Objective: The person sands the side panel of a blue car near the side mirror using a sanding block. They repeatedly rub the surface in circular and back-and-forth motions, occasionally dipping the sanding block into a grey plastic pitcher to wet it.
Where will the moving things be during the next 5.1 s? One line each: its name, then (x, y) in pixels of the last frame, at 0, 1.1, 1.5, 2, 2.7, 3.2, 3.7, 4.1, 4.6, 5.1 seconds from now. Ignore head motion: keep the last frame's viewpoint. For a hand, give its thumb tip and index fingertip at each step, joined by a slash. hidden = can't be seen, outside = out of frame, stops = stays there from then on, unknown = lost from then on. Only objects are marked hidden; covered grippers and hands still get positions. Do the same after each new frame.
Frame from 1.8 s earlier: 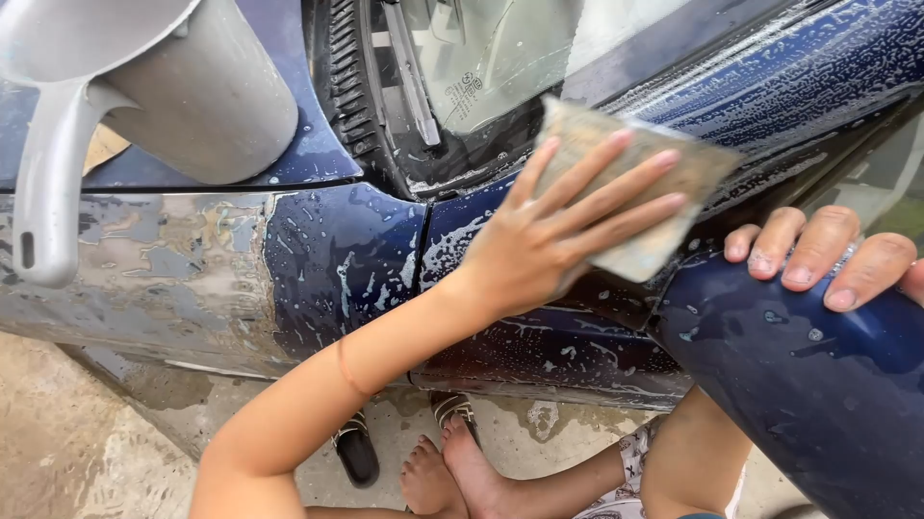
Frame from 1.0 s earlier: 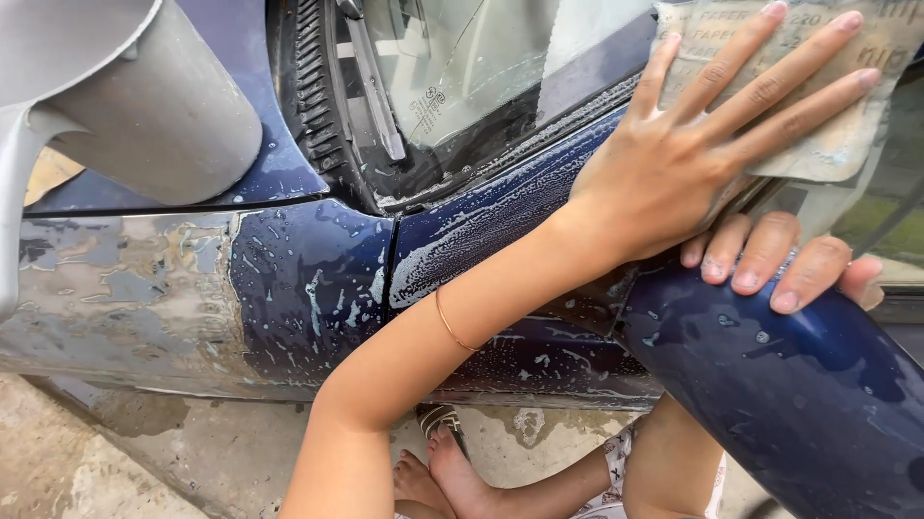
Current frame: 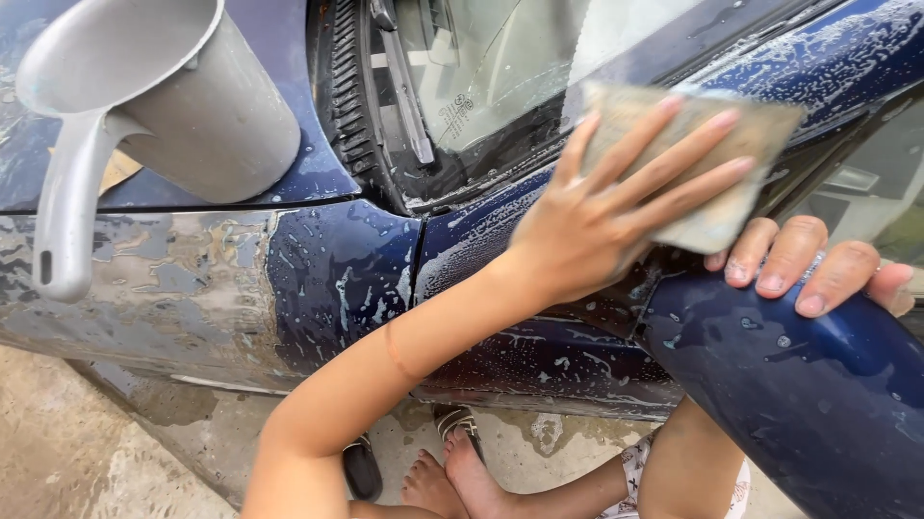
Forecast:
sanding block wrapped in sandpaper: (686, 161) (696, 158) (759, 124) (643, 155) (664, 176) (609, 202) (769, 108) (600, 205) (711, 147) (699, 165)
left hand: (648, 196)/(737, 168) (662, 190)/(746, 160) (705, 160)/(813, 130) (602, 201)/(689, 159) (602, 206)/(701, 199) (567, 225)/(649, 217) (722, 144)/(833, 106) (579, 244)/(640, 219) (686, 192)/(769, 149) (677, 212)/(751, 173)
right hand: (897, 263)/(802, 316) (869, 267)/(800, 316) (892, 268)/(798, 315) (823, 327)/(806, 318) (831, 317)/(807, 324) (804, 341)/(795, 322) (891, 275)/(799, 320) (897, 272)/(802, 320) stops

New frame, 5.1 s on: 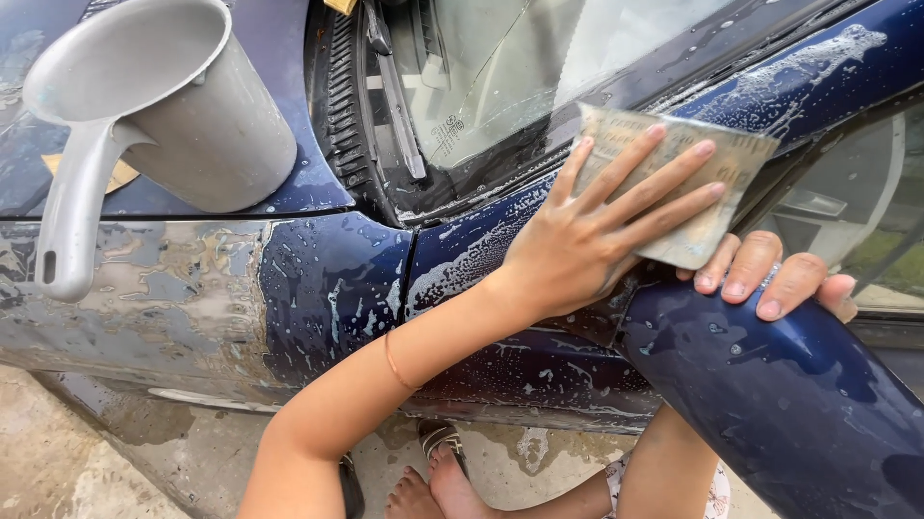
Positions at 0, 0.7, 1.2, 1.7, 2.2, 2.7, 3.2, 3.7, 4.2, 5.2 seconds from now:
sanding block wrapped in sandpaper: (668, 182) (659, 187) (636, 179) (729, 124) (650, 182) (684, 174) (742, 126) (660, 165) (769, 138) (689, 150)
left hand: (650, 225)/(714, 189) (653, 236)/(707, 197) (615, 218)/(674, 186) (678, 164)/(780, 123) (616, 226)/(686, 194) (629, 208)/(725, 184) (694, 171)/(794, 127) (649, 213)/(702, 170) (734, 174)/(816, 140) (675, 205)/(701, 187)
right hand: (842, 275)/(762, 318) (838, 277)/(759, 319) (822, 273)/(745, 313) (831, 278)/(753, 320) (833, 279)/(754, 321) (832, 278)/(757, 318) (834, 280)/(762, 319) (833, 277)/(757, 315) (833, 275)/(759, 311) (699, 236)/(656, 114)

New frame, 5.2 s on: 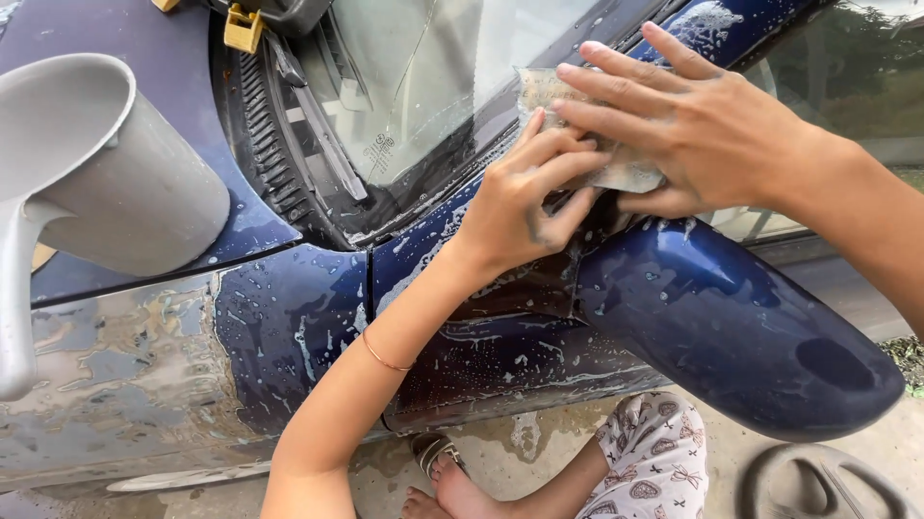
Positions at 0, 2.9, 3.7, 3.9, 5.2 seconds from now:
sanding block wrapped in sandpaper: (589, 133) hidden outside (628, 70) outside
left hand: (589, 182)/(606, 162) (843, 357)/(808, 303) (796, 317)/(751, 264) (793, 309)/(767, 255) (800, 306)/(779, 242)

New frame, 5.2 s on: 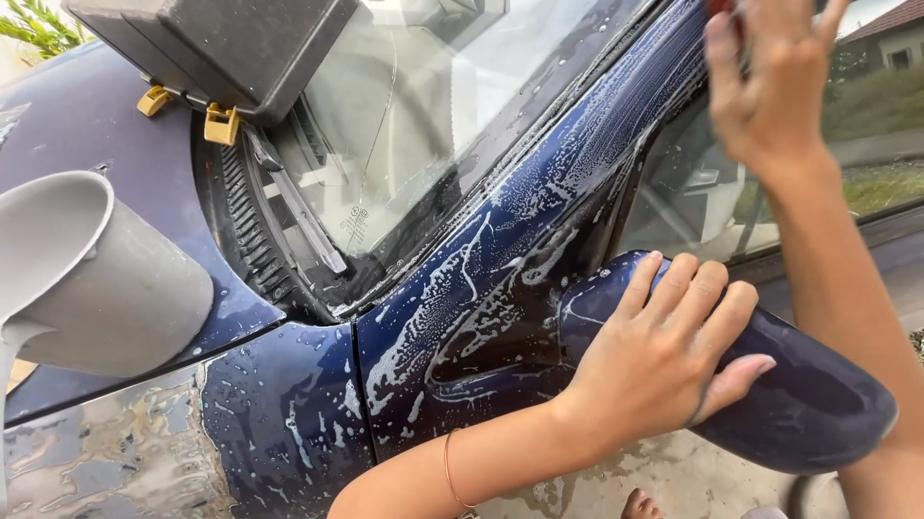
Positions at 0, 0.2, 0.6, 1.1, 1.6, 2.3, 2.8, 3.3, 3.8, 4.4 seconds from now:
sanding block wrapped in sandpaper: (736, 14) (606, 124) (610, 114) (685, 8) outside outside outside (606, 122) (593, 122) (633, 53)
right hand: (701, 41)/(705, 47) (606, 171)/(585, 131) (615, 164)/(590, 120) (666, 76)/(660, 20) (686, 65)/(686, 6) (721, 29)/outside (692, 77)/(704, 10) (613, 166)/(592, 125) (594, 165)/(572, 124) (644, 98)/(625, 61)

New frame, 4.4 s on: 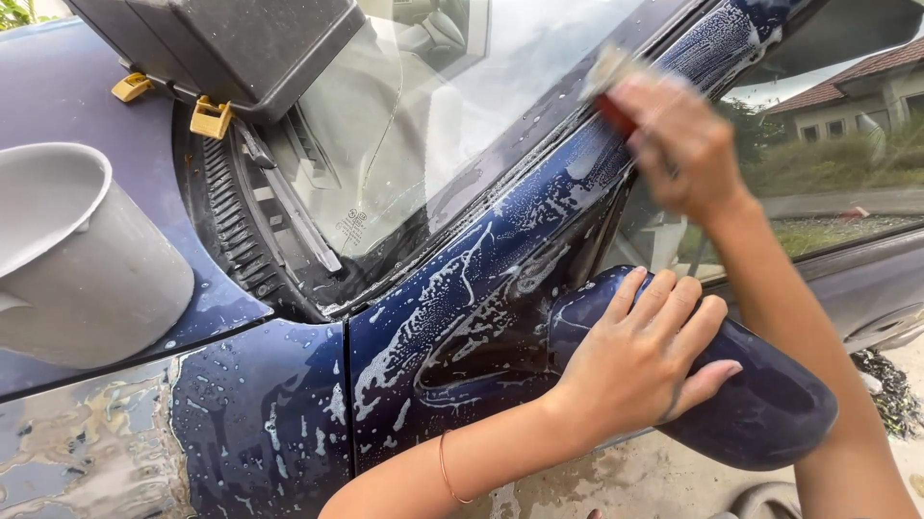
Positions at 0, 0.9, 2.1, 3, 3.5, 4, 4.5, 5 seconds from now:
sanding block wrapped in sandpaper: (632, 92) (616, 172) (580, 165) (629, 130) (620, 138) (660, 70) (659, 93) (618, 110)
right hand: (639, 131)/(625, 98) (612, 212)/(594, 175) (572, 211)/(541, 184) (627, 175)/(607, 146) (611, 193)/(588, 161) (664, 102)/(645, 66) (665, 129)/(641, 96) (606, 162)/(582, 133)

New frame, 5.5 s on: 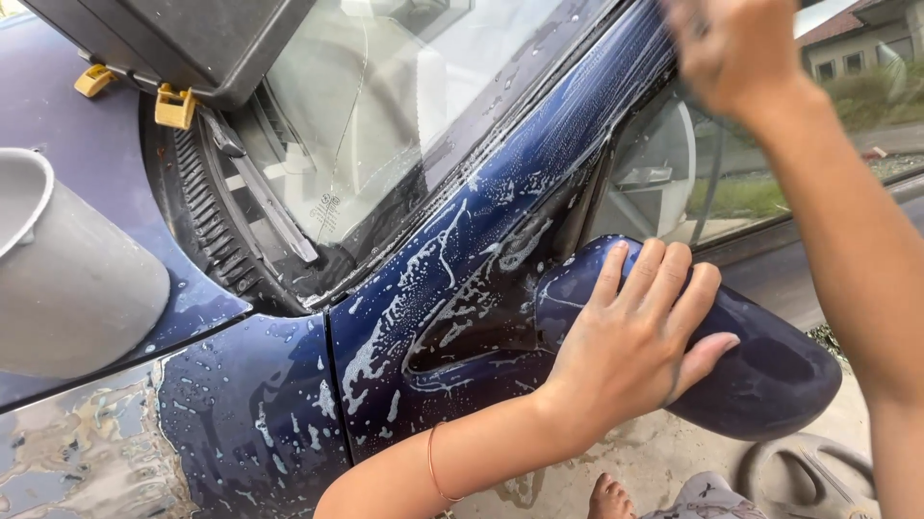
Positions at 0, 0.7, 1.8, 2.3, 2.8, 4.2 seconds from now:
sanding block wrapped in sandpaper: (603, 64) (625, 71) (556, 136) (540, 172) (546, 189) (521, 180)
left hand: (734, 336)/(701, 269) (611, 120)/(650, 25) (530, 175)/(576, 102) (519, 200)/(567, 141) (518, 224)/(584, 170) (510, 217)/(545, 141)
right hand: (677, 1)/(666, 5) (669, 118)/(652, 126) (622, 274)/(639, 288) (628, 229)/(667, 246) (629, 225)/(671, 240) (638, 222)/(678, 240)

